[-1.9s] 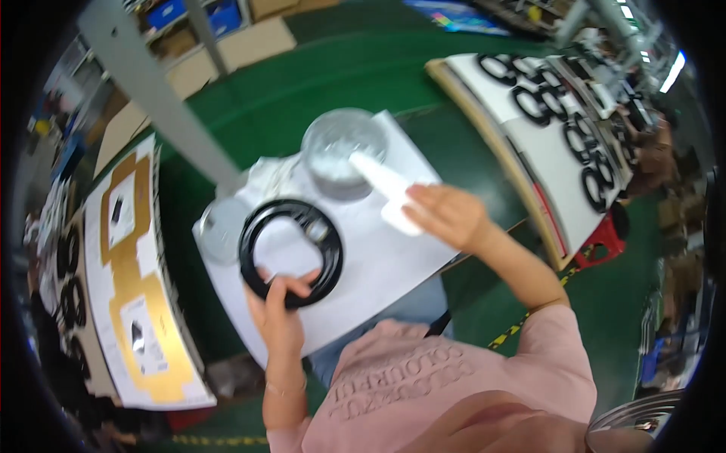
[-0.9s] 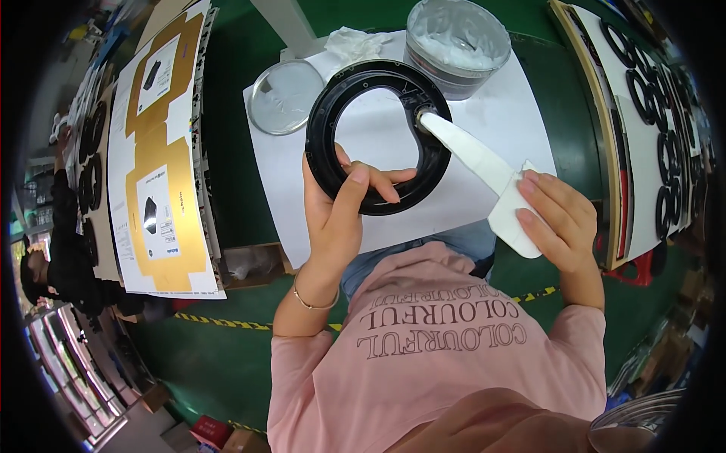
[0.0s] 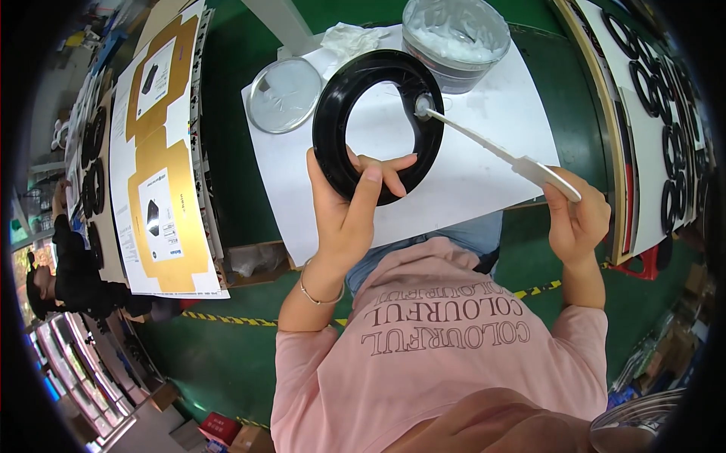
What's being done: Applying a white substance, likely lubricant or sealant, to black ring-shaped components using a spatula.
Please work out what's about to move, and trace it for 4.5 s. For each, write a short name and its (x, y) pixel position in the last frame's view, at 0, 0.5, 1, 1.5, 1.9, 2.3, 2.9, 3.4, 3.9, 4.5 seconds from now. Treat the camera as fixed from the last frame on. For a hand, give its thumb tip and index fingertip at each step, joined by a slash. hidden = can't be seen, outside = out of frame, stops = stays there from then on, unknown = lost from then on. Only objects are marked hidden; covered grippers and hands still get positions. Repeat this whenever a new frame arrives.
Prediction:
white spatula: (505, 156) (507, 147) (508, 146) (550, 122) (514, 93) (559, 130) (525, 144) (526, 145) (533, 139) (532, 143)
left hand: (373, 166)/(358, 159) (365, 165)/(353, 158) (371, 167)/(358, 163) (363, 162)/(352, 152) (345, 158)/(339, 146) (364, 158)/(354, 145) (380, 171)/(367, 164) (378, 170)/(365, 163) (374, 169)/(361, 162) (374, 167)/(359, 160)
right hand: (549, 188)/(551, 172) (554, 173)/(559, 154) (551, 172)/(556, 153) (586, 154)/(590, 136) (551, 133)/(539, 120) (601, 162)/(602, 142) (574, 167)/(578, 149) (573, 169)/(577, 152) (579, 167)/(585, 148) (579, 167)/(580, 153)

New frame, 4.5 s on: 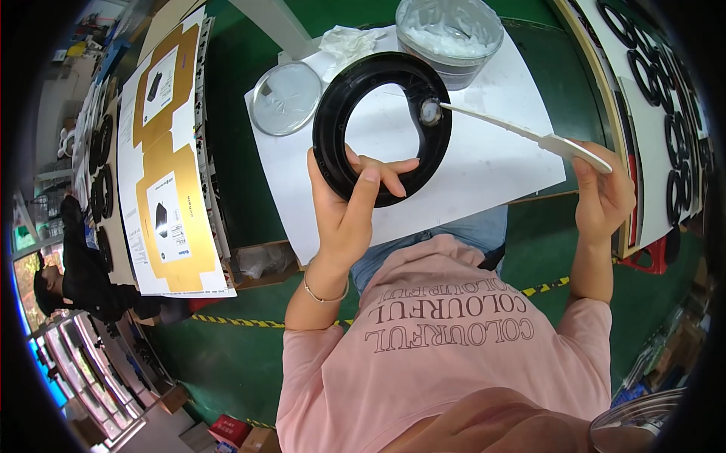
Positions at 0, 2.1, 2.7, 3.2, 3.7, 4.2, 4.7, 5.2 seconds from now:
black plastic ring: (381, 128) (659, 142) hidden hidden hidden (659, 145) stops
white spatula: (529, 135) (517, 19) (543, 13) outside (549, 7) (522, 20) (500, 1) outside
white and gold printed cardboard sheet: (168, 154) (168, 154) (168, 154) (173, 158) (163, 164) (114, 246) hidden hidden
left hand: (372, 165)/(357, 158) (664, 155)/(645, 129) (310, 198)/(299, 158) (160, 278)/(178, 297) (161, 273)/(157, 256) (209, 380)/(181, 371) unknown
right hand: (578, 157)/(578, 143) (540, 49)/(540, 41) (566, 37)/(571, 31) (603, 28)/(609, 32) (570, 35)/(569, 40) (547, 45)/(547, 37) (533, 38)/(533, 30) (540, 39)/(540, 30)

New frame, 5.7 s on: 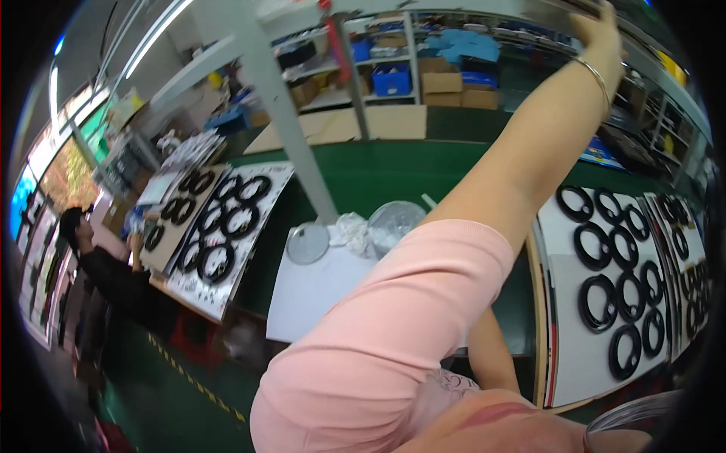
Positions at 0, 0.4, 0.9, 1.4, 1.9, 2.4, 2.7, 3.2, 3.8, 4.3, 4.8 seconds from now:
white spatula: (430, 202) (474, 218) (496, 203) (498, 199) (502, 204) (501, 205) (501, 197) (497, 206) (428, 207) (417, 211) (439, 208)
black plastic ring: (191, 256) (191, 256) (191, 256) (193, 256) (185, 259) (167, 248) (235, 264) (279, 288) (269, 294) (273, 296) (308, 287)
left hand: (613, 26)/(605, 24) (426, 336)/(441, 323) (193, 258)/(184, 256) (190, 262)/(182, 272) (175, 260)/(178, 265) (162, 256)/(168, 253) (234, 284)/(236, 271) (285, 300)/(280, 298) (266, 315)/(267, 295) (264, 317)/(269, 304) (290, 287)/(299, 288)
right hand: (465, 242)/(467, 238) (489, 237)/(493, 233) (506, 223)/(513, 219) (510, 216)/(520, 212) (515, 224)/(526, 217) (517, 224)/(523, 220) (519, 216)/(526, 209) (520, 222)/(527, 213) (432, 193)/(444, 173) (419, 197)/(425, 201) (449, 198)/(455, 194)

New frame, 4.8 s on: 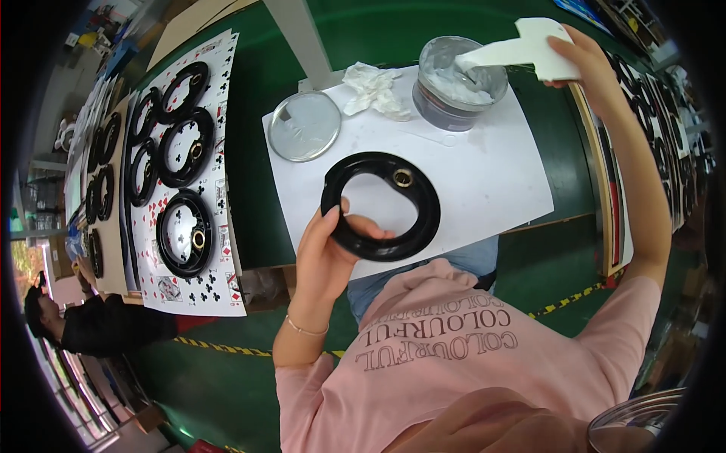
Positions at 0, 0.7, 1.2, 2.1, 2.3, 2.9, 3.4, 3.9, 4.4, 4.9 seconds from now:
white spatula: (522, 51) (564, 133) (543, 79) (531, 85) (514, 158) (514, 184) (540, 122) (524, 116) (514, 156) (516, 198)
black plastic ring: (380, 206) (389, 187) (394, 188) (412, 175) (421, 175) (427, 180) (418, 184) (386, 206) (393, 199) (415, 197)
left hand: (331, 214)/(345, 209) (357, 200)/(359, 189) (381, 214)/(375, 191) (381, 189)/(385, 168) (380, 184)/(390, 164) (389, 187)/(397, 165) (387, 192)/(396, 170) (391, 242)/(370, 190) (371, 223)/(362, 189) (369, 211)/(379, 176)
right hand: (548, 44)/(537, 37) (576, 159)/(576, 137) (570, 67)/(564, 50) (570, 92)/(561, 75) (556, 182)/(557, 167) (553, 199)/(558, 198) (589, 140)/(587, 120) (562, 118)/(555, 102) (551, 157)/(554, 137) (556, 223)/(565, 212)

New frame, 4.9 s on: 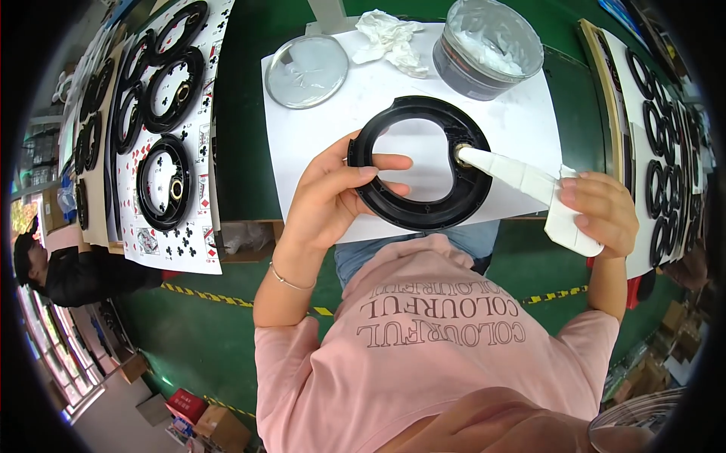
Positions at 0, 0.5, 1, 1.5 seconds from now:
white spatula: (535, 188) (532, 193) (574, 88) (596, 139)
black plastic ring: (421, 163) (417, 162) (416, 151) (406, 132)
left hand: (366, 172)/(383, 134) (363, 175)/(380, 131) (369, 171)/(378, 129) (373, 143)/(378, 132)
right hand: (573, 226)/(585, 217) (574, 231)/(578, 224) (609, 126)/(605, 109) (616, 174)/(609, 155)

